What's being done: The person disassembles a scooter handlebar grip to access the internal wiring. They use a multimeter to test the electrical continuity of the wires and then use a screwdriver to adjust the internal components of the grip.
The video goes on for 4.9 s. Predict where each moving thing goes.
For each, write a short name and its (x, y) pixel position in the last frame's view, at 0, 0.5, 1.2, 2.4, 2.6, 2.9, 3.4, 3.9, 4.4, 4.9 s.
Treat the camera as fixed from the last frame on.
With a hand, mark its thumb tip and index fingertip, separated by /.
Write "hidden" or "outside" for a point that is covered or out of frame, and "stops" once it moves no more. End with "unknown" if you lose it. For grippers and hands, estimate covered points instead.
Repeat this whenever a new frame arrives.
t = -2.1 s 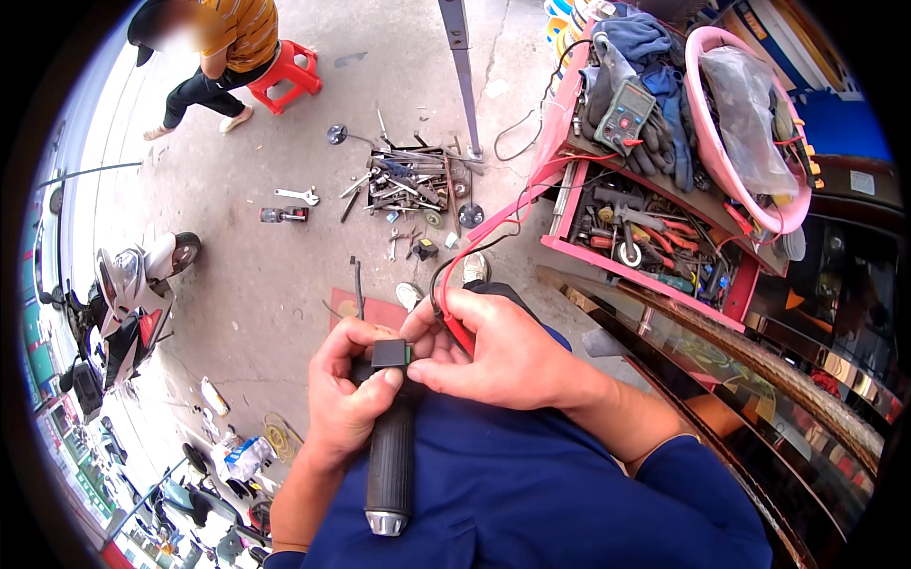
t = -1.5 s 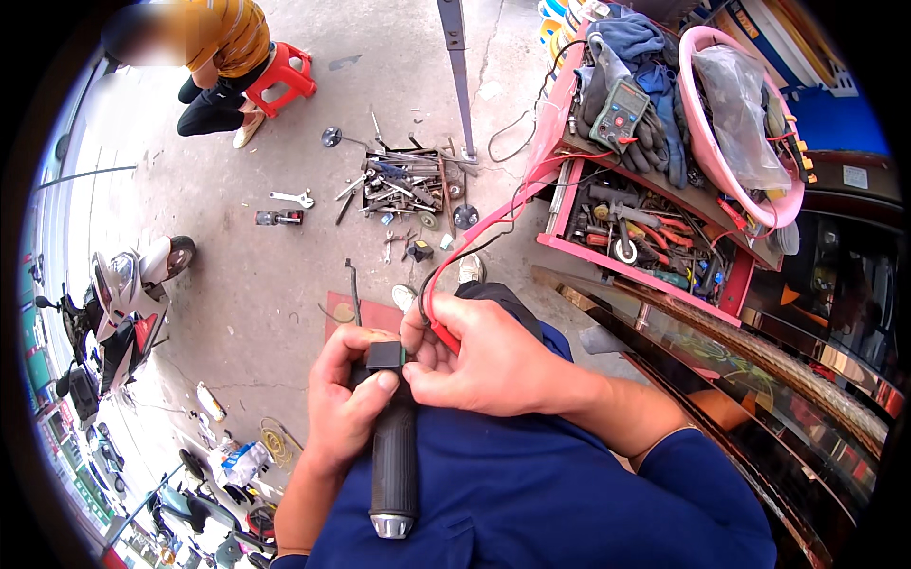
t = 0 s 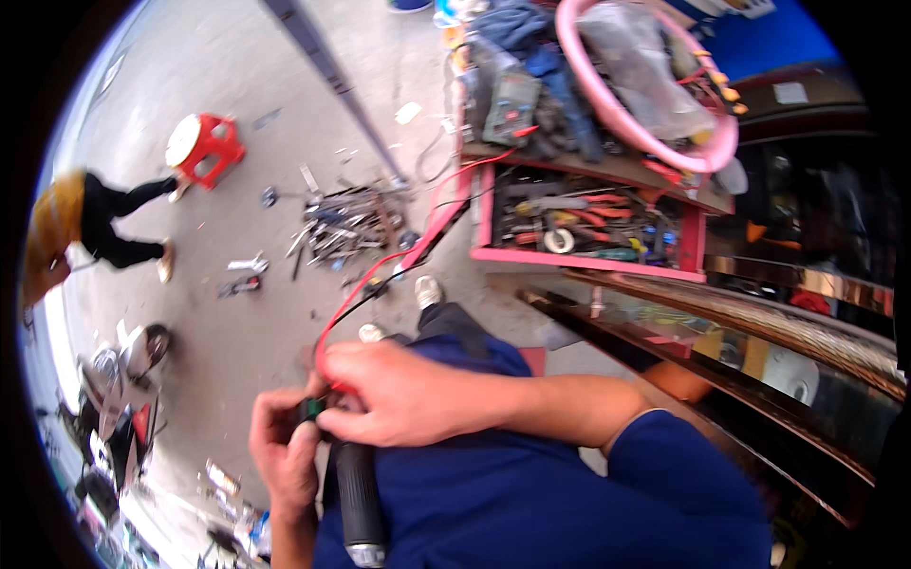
black scooter handlebar grip: (353, 477) (350, 459) (353, 469) (371, 470) (380, 468) (382, 470) (379, 473) (373, 459) (378, 440) (395, 444)
red multimeter probe: (339, 384) hidden hidden (383, 350) (376, 360) (371, 360) (354, 360) (345, 345) (339, 364) (380, 399)
black multimeter probe: hidden hidden hidden (395, 351) (390, 360) (387, 360) (370, 359) (366, 353) (376, 351) (402, 386)
left hand: (313, 423)/(303, 403) (319, 418)/(325, 387) (322, 414)/(331, 384) (341, 407)/(340, 373) (339, 410)/(326, 379) (343, 412)/(321, 382) (341, 416)/(310, 390) (320, 410)/(314, 375) (318, 419)/(322, 361) (330, 409)/(318, 369)
right hand: (330, 416)/(331, 394) (461, 228)/(470, 223) (499, 230)/(503, 230) (362, 387)/(352, 370) (361, 404)/(351, 381) (364, 405)/(348, 379) (358, 404)/(351, 382) (333, 371)/(331, 375) (335, 387)/(327, 359) (355, 419)/(334, 396)

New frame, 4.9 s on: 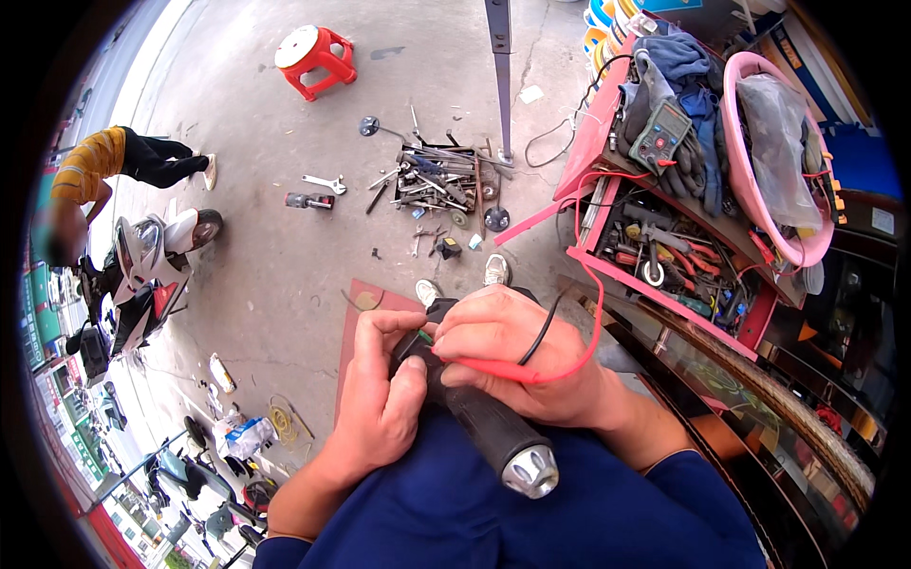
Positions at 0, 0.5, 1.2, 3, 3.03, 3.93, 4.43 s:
black scooter handlebar grip: (481, 417) (486, 432) (499, 446) (389, 448) (389, 446) (464, 436) (463, 427)
red multimeter probe: (492, 368) (511, 417) (512, 441) (645, 230) (642, 239) (462, 391) (479, 375)
left hand: (416, 359)/(416, 315) (416, 369)/(411, 320) (436, 367)/(434, 341) (365, 382)/(369, 343) (367, 380)/(372, 341) (409, 386)/(413, 327) (432, 369)/(430, 326)
right hand: (451, 380)/(449, 351) (465, 393)/(453, 374) (489, 407)/(471, 390) (645, 204)/(637, 220) (649, 202)/(635, 218) (443, 397)/(427, 368) (452, 377)/(448, 348)

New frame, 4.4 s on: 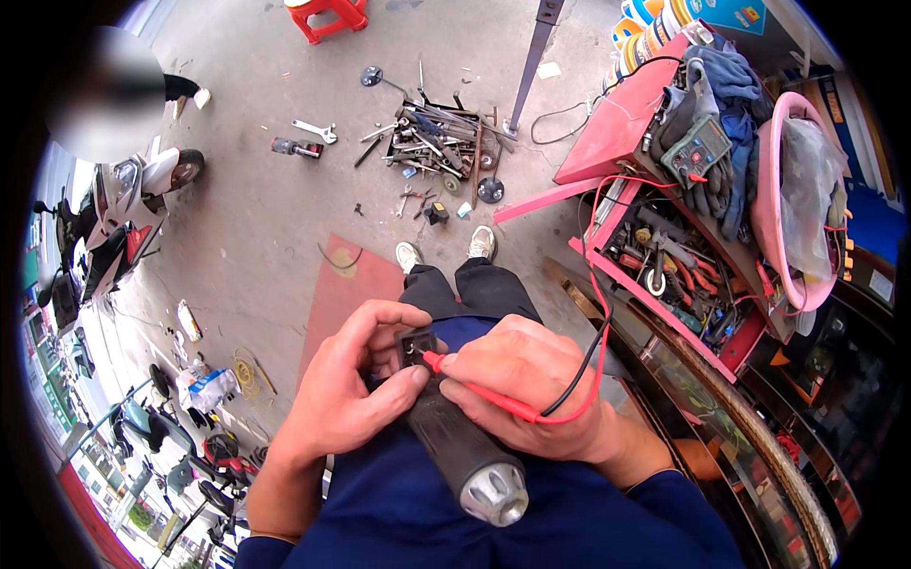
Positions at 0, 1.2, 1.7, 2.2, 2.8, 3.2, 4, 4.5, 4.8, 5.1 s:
black scooter handlebar grip: (455, 438) (468, 416) (462, 401) (442, 375) (448, 360) (466, 380) (460, 403) (463, 402) (450, 406) (416, 399)
red multimeter probe: (487, 393) (479, 355) (441, 329) (396, 315) (383, 312) (404, 332) (385, 372) (385, 378) (374, 379) (347, 365)
black multimeter probe: hidden (508, 377) (474, 324) (539, 294) (465, 475) (412, 434) (405, 431) (398, 431) (391, 431) hidden
left hand: (425, 370)/(427, 319) (400, 359)/(434, 321) (402, 355)/(422, 346) (379, 352)/(399, 353) (376, 356)/(395, 348) (391, 374)/(406, 368) (387, 401)/(397, 385) (385, 405)/(396, 388) (381, 399)/(390, 386) (344, 386)/(354, 385)
right hand: (451, 386)/(456, 362) (442, 379)/(447, 353) (422, 371)/(420, 347) (525, 246)/(509, 248) (467, 470)/(454, 450) (442, 479)/(437, 460) (420, 520)/(397, 484) (415, 525)/(394, 488) (397, 522)/(379, 485) (391, 525)/(375, 489)

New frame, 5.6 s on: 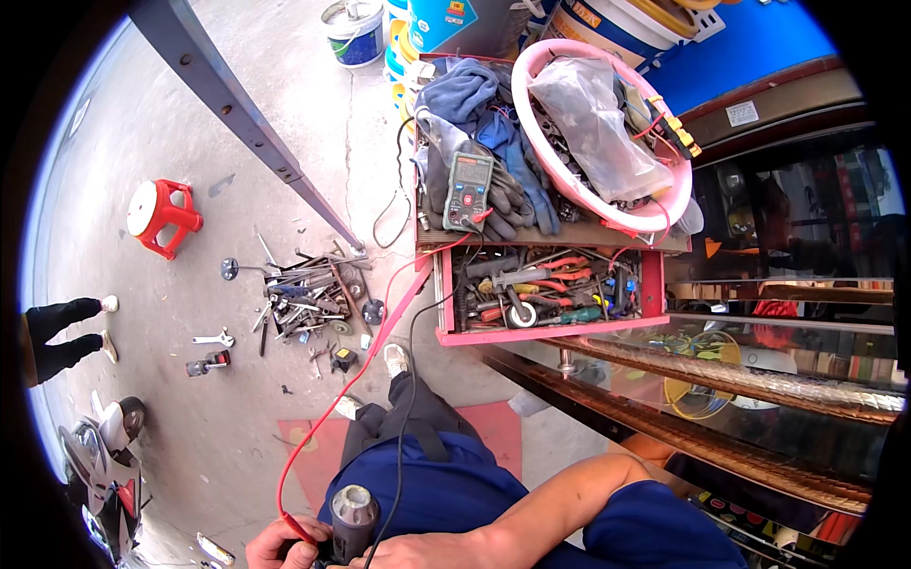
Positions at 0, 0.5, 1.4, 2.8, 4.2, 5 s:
black scooter handlebar grip: (352, 526) (350, 524) (374, 525) (358, 526) (390, 568) outside
red multimeter probe: (296, 528) (301, 526) (322, 521) (307, 508) (370, 519) (365, 518)
black multimeter probe: hidden hidden (329, 568) (386, 478) (368, 555) (369, 562)
left hand: (301, 547)/(308, 537) (304, 547)/(311, 537) (327, 543)/(336, 534) (313, 536)/(328, 530) (364, 532)/(380, 536) (358, 534)/(375, 536)
right hand: outside outside outside (364, 520)/(332, 448) (377, 558)/(348, 563) (378, 558)/(346, 565)

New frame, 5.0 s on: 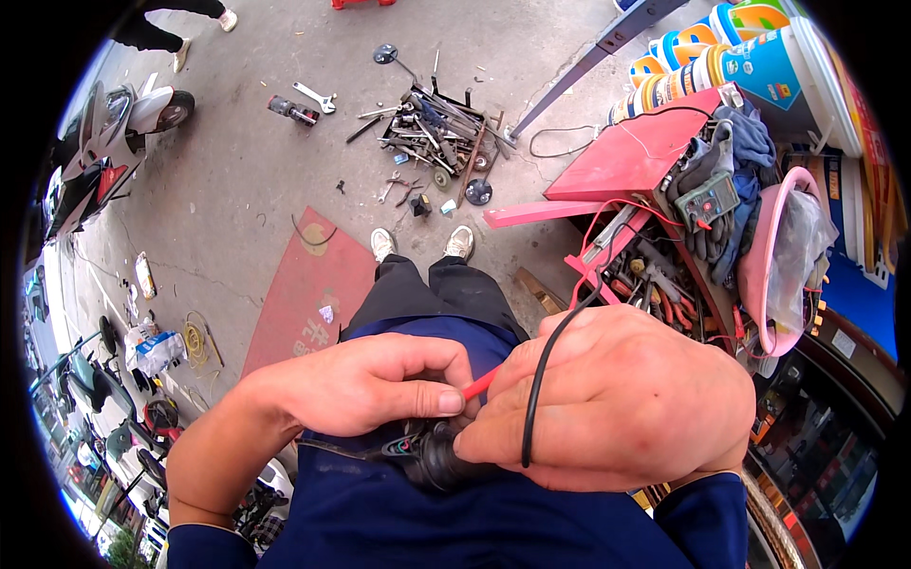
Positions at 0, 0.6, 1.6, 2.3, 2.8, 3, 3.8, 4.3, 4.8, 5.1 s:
black scooter handlebar grip: (444, 458) (429, 455) (514, 434) (492, 462) (526, 348) (518, 352) (287, 207) (296, 218) (306, 213) (286, 193)
red multimeter probe: (481, 384) (468, 384) (506, 366) (482, 400) (573, 377) (576, 308) (623, 274) hidden hidden hidden
black multimeter probe: (524, 455) (504, 466) (763, 358) (598, 356) (591, 365) (602, 357) hidden hidden hidden hidden
left hand: (462, 399)/(464, 411) (457, 394)/(459, 406) (462, 397)/(470, 405) (435, 427)/(467, 389) (424, 389)/(436, 297) (446, 413)/(439, 248) (296, 251)/(285, 183) (317, 243)/(318, 199) (325, 247)/(316, 180) (299, 245)/(289, 179)
right hand: (531, 453)/(482, 445) (521, 457)/(472, 444) (864, 270)/(800, 274) (548, 378)/(529, 349) (500, 413)/(511, 306) (491, 400)/(527, 303) (621, 282)/(630, 275) (618, 256)/(615, 253) (605, 271)/(612, 259) (547, 275)/(549, 256)

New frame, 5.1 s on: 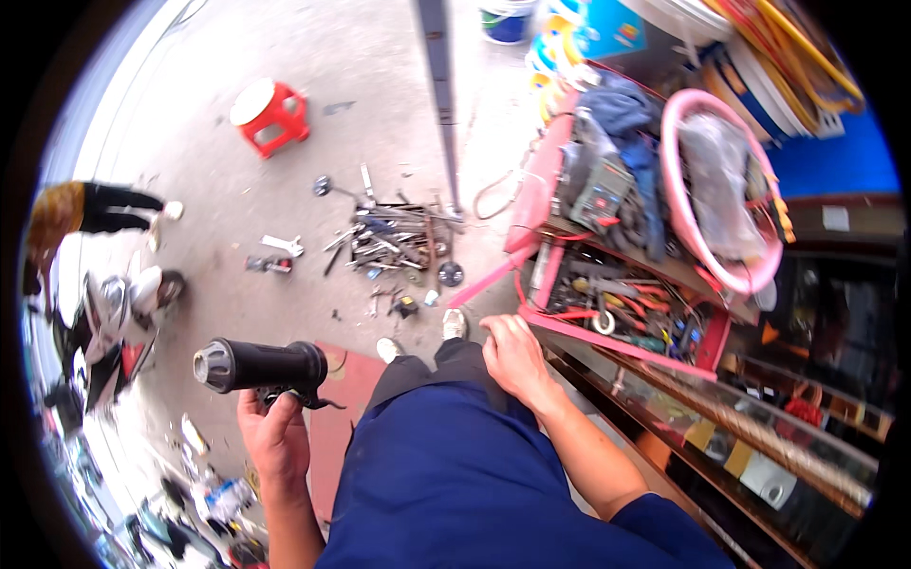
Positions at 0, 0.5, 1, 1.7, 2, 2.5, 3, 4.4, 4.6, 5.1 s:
black scooter handlebar grip: (265, 368) (236, 445) (221, 478) (255, 457) (241, 464) (250, 460) (332, 419) (199, 503) stops
screwdriver with translucent handle: hidden hidden hidden hidden hidden hidden (393, 252) (243, 539) (238, 541) (237, 526)
left hand: (284, 398)/(264, 357) (259, 453)/(249, 427) (241, 471)/(226, 445) (280, 446)/(271, 426) (261, 443)/(247, 428) (268, 449)/(260, 433) (344, 407)/(341, 405) (222, 504)/(190, 475) stops
right hand: (494, 339)/(490, 322) (429, 365)/(426, 358) (341, 390)/(346, 386) (389, 366)/(393, 363) (403, 373)/(404, 367) (389, 308)/(395, 308) (402, 256)/(405, 252) (221, 512)/(205, 509) (213, 513)/(200, 509) (211, 503)/(200, 500)

